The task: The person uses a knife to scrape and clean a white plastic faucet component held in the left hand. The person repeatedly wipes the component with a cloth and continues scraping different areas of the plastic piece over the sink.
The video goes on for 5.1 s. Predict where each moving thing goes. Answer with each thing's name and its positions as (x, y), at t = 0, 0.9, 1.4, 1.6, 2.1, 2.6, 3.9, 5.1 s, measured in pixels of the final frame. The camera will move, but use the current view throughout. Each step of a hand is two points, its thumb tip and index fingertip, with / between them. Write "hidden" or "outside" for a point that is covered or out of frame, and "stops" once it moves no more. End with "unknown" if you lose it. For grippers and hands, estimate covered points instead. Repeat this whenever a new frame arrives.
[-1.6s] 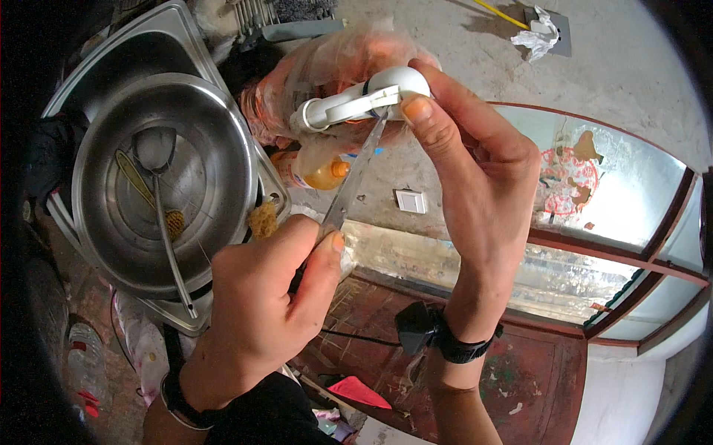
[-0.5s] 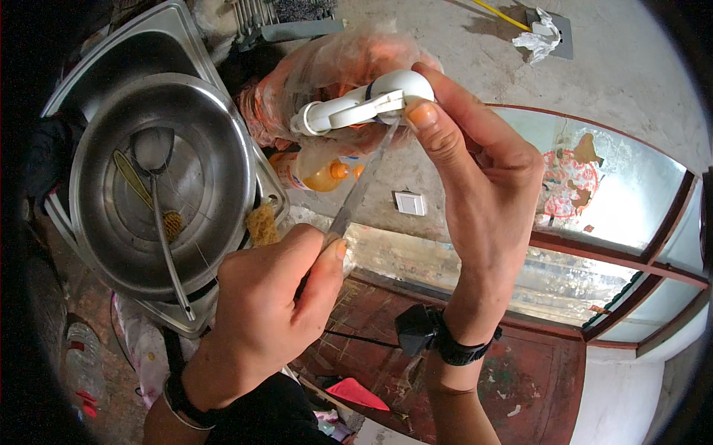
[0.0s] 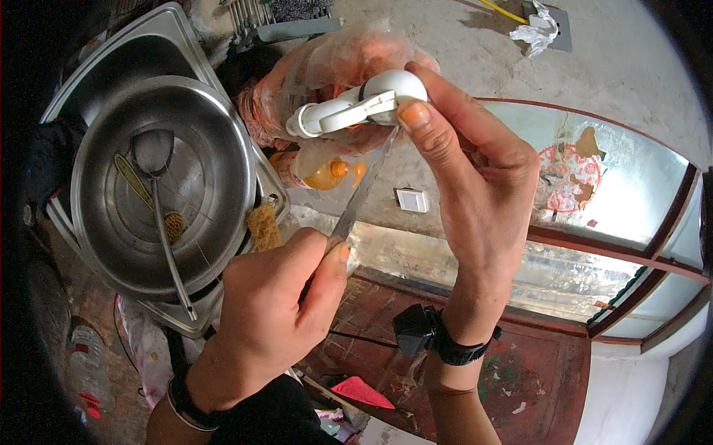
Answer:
knife with gray and green handle: (334, 241) (314, 314) (400, 349) (450, 372) (458, 343) (455, 346) (456, 343) (448, 344)
left hand: (336, 253)/(313, 274) (331, 327)/(319, 337) (432, 341)/(421, 359) (410, 359)/(413, 341) (355, 254)/(349, 222) (346, 250)/(341, 227) (327, 232)/(332, 225) (334, 235)/(336, 228)
right hand: (408, 115)/(413, 76) (382, 214)/(417, 160) (356, 380)/(395, 353) (415, 408)/(463, 363) (466, 344)/(444, 325) (463, 343)/(443, 323) (467, 340)/(447, 324) (459, 343)/(435, 320)

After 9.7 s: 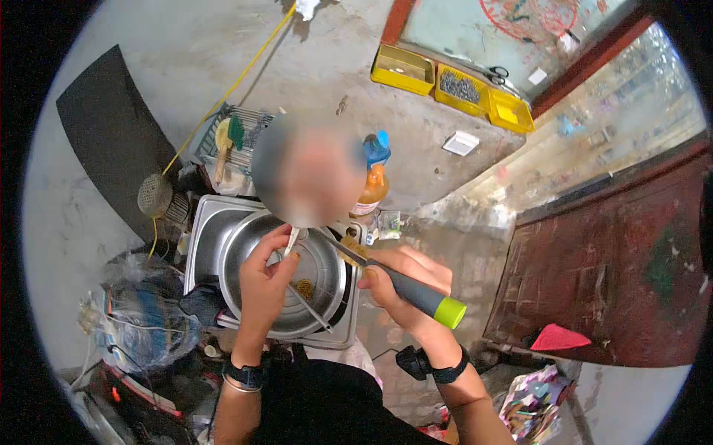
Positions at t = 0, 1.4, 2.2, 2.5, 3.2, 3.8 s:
knife with gray and green handle: (382, 273) (373, 260) (343, 267) (345, 271) (361, 257) (372, 266)
left hand: (294, 255)/(295, 239) (256, 230)/(260, 224) (259, 206)/(267, 201) (273, 205)/(270, 198) (265, 192)/(265, 186) (271, 204)/(267, 192)
right hand: (369, 268)/(372, 257) (364, 252)/(357, 248) (336, 272)/(344, 248) (337, 273)/(343, 252) (349, 255)/(358, 234) (360, 264)/(366, 248)

